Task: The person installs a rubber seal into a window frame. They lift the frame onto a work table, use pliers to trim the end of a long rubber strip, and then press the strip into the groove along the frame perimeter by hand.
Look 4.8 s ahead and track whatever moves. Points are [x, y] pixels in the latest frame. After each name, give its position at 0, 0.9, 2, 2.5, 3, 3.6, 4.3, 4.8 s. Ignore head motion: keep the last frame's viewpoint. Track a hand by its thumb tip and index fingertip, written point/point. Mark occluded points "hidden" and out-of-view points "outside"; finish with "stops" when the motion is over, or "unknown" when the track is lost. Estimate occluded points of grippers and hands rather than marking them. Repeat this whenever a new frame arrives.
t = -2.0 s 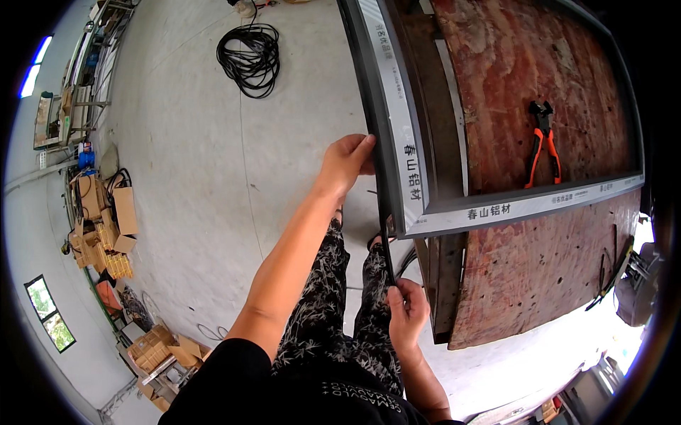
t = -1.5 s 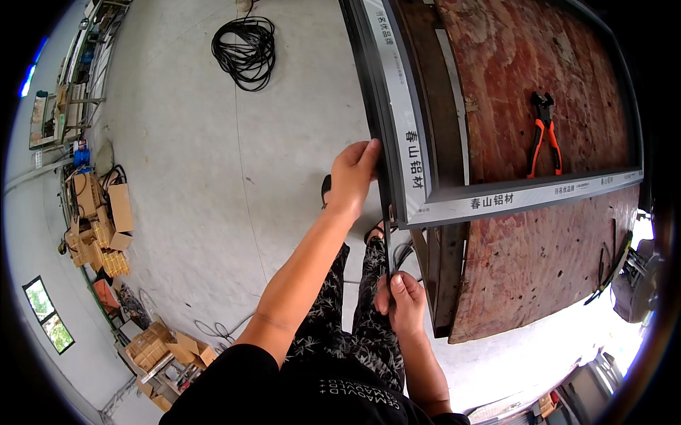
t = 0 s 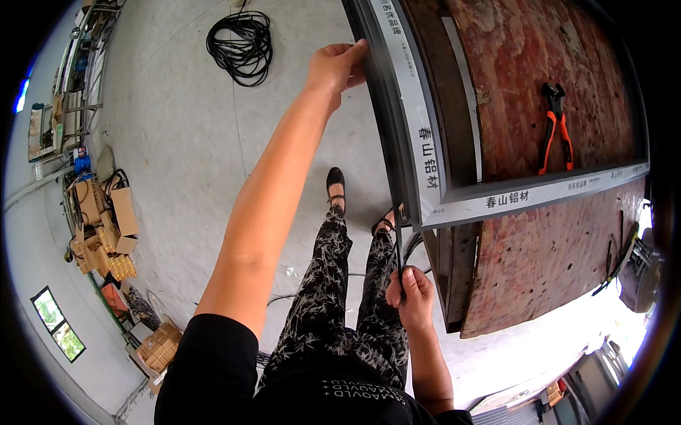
grey aluminium window frame: [442, 204] [441, 206] [492, 217] [417, 216] [419, 139] [391, 65] [375, 40] [354, 29]
orange-handled pliers: [555, 125] [555, 125] [555, 125] [555, 125] [555, 125] [555, 125] [566, 151] [287, 100]
black rubber seal strip: [398, 228] [400, 243] [376, 176] [233, 155] [286, 51] [296, 48] [297, 48] [301, 34]
left hand: [362, 46]/[366, 57] [397, 200]/[395, 208] [319, 219]/[326, 212] [224, 120]/[235, 118] [312, 26]/[318, 36] [298, 35]/[300, 52] [293, 53]/[294, 63] [295, 53]/[290, 60]
right hand: [410, 270]/[392, 278] [404, 269]/[392, 269] [573, 188]/[575, 193] [483, 243]/[488, 255] [509, 263]/[503, 272] [524, 237]/[527, 240] [561, 161]/[572, 170] [270, 118]/[278, 115]

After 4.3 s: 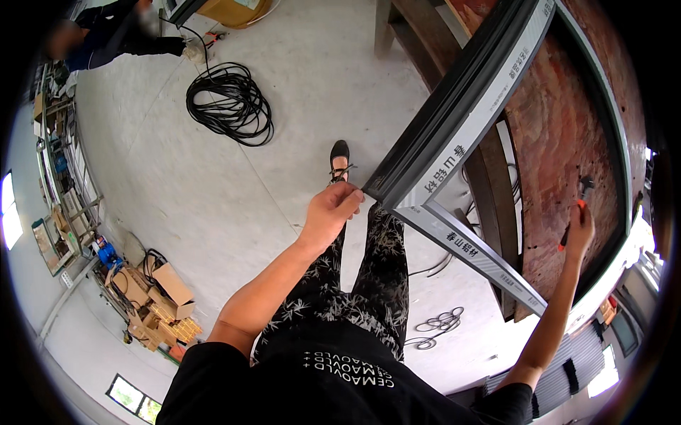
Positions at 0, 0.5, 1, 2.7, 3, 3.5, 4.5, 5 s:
grey aluminium window frame: [468, 242] [451, 232] [451, 232] [451, 232] [451, 232] [451, 232] [445, 227] [447, 227]
orange-handled pliers: [579, 207] [379, 252] [368, 227] [572, 192] stops
black rubber seal strip: [356, 183] [357, 168] [328, 145] [363, 212] [366, 214] [365, 209] [378, 205] [381, 206]
left hand: [359, 195]/[360, 200] [365, 200]/[360, 205] [354, 195]/[350, 192] [365, 190]/[374, 197] [376, 192]/[375, 196] [386, 170]/[381, 177] [372, 198]/[368, 201] [375, 200]/[370, 203]
right hand: [574, 207]/[582, 203] [375, 275]/[373, 261] [365, 240]/[367, 224] [348, 236]/[369, 221] [364, 231]/[361, 225] [362, 232]/[355, 226] [396, 227]/[401, 221] [394, 229]/[402, 219]

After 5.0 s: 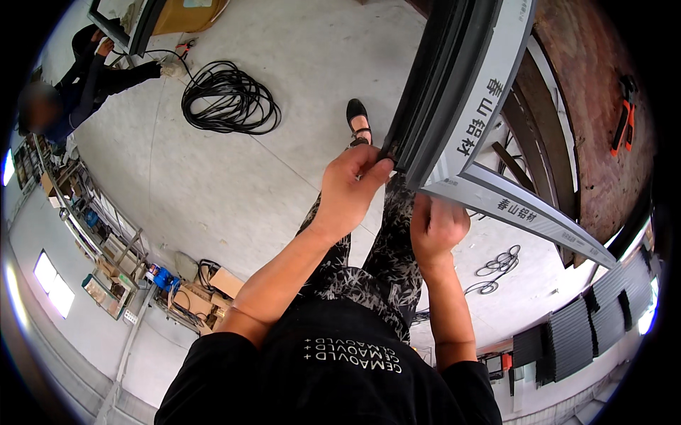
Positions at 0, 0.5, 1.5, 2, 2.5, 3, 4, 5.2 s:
grey aluminium window frame: [484, 193] [485, 193] [486, 195] [486, 191] [496, 189] [508, 182] [506, 141] [511, 102]
black rubber seal strip: [396, 170] [399, 177] [404, 172] [407, 173] [412, 172] [475, 200] [539, 213] [538, 192]
left hand: [385, 165]/[382, 170] [392, 182]/[393, 165] [389, 164]/[392, 168] [392, 161]/[397, 164] [389, 157]/[392, 159] [380, 146]/[391, 146] [338, 67]/[355, 67] [368, 27]/[380, 38]
right hand: [420, 195]/[426, 181] [421, 203]/[423, 194] [427, 191]/[434, 186] [429, 192]/[436, 183] [430, 188]/[435, 176] [522, 243]/[532, 224] [586, 235]/[592, 223] [574, 233]/[582, 222]

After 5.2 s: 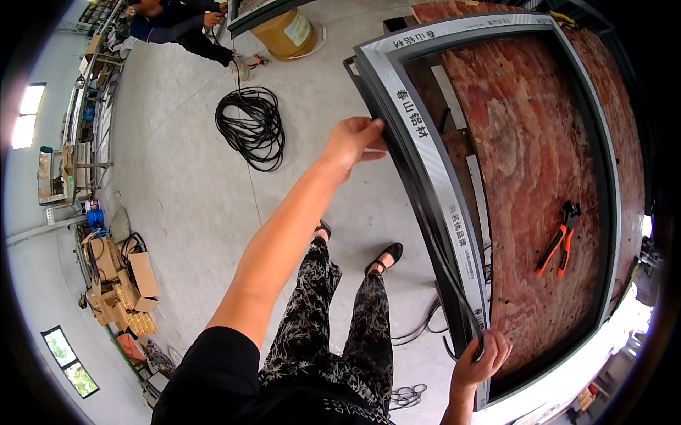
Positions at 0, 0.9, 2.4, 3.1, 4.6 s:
grey aluminium window frame: [452, 207] [456, 223] [444, 196] stops
black rubber seal strip: [452, 282] [443, 290] [439, 284] [446, 297] [446, 294]
left hand: [381, 120]/[385, 133] [411, 182]/[411, 191] [430, 236]/[430, 242] [443, 271]/[436, 278] [451, 315]/[444, 318]
right hand: [483, 337]/[493, 327] [453, 359]/[459, 352] [452, 346]/[453, 346] stops

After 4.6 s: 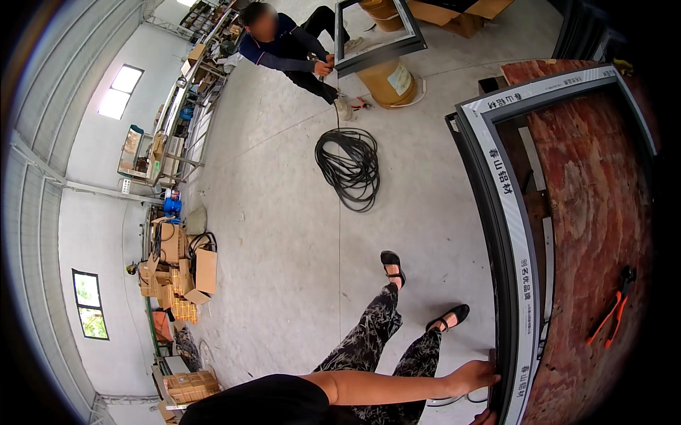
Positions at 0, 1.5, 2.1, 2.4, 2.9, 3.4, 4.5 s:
grey aluminium window frame: [521, 260] [518, 279] [518, 316] [516, 317] [517, 320] [537, 266] [545, 294]
black rubber seal strip: [498, 356] [475, 390] [465, 397] [462, 393] [460, 403] [468, 402] [462, 419]
left hand: [497, 377]/[489, 379] [480, 355]/[474, 351] [488, 339]/[483, 341] [487, 337]/[481, 343] [479, 362]/[473, 363] [478, 380]/[471, 379] [473, 403]/[470, 399]
right hand: [489, 409]/[493, 409] outside outside outside outside outside outside

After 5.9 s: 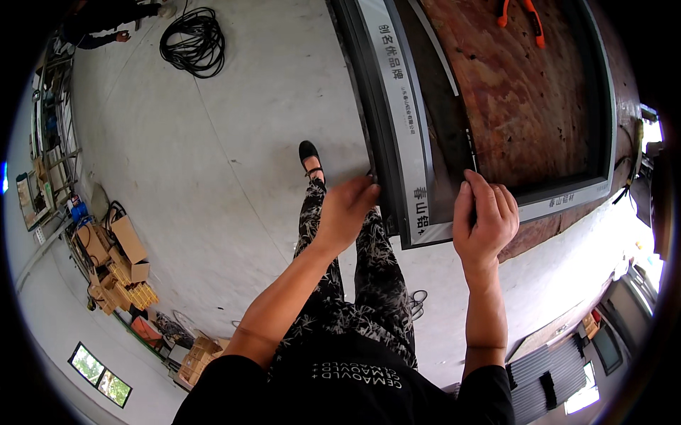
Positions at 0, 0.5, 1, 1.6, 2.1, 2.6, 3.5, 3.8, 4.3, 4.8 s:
grey aluminium window frame: [415, 133] [411, 133] [409, 114] [403, 122] [404, 125] [409, 128] [403, 130] stops
black rubber seal strip: [375, 186] [377, 189] [378, 195] [372, 198] [372, 203] [373, 203] [366, 199] [366, 197] [363, 194] [362, 193]
left hand: [373, 188]/[376, 192] [379, 190]/[383, 192] [379, 193]/[377, 205] [369, 198]/[364, 206] [372, 198]/[367, 210] [375, 204]/[364, 193] [357, 202]/[359, 195] [362, 197]/[364, 187] [349, 198]/[354, 193] [353, 196]/[353, 189]

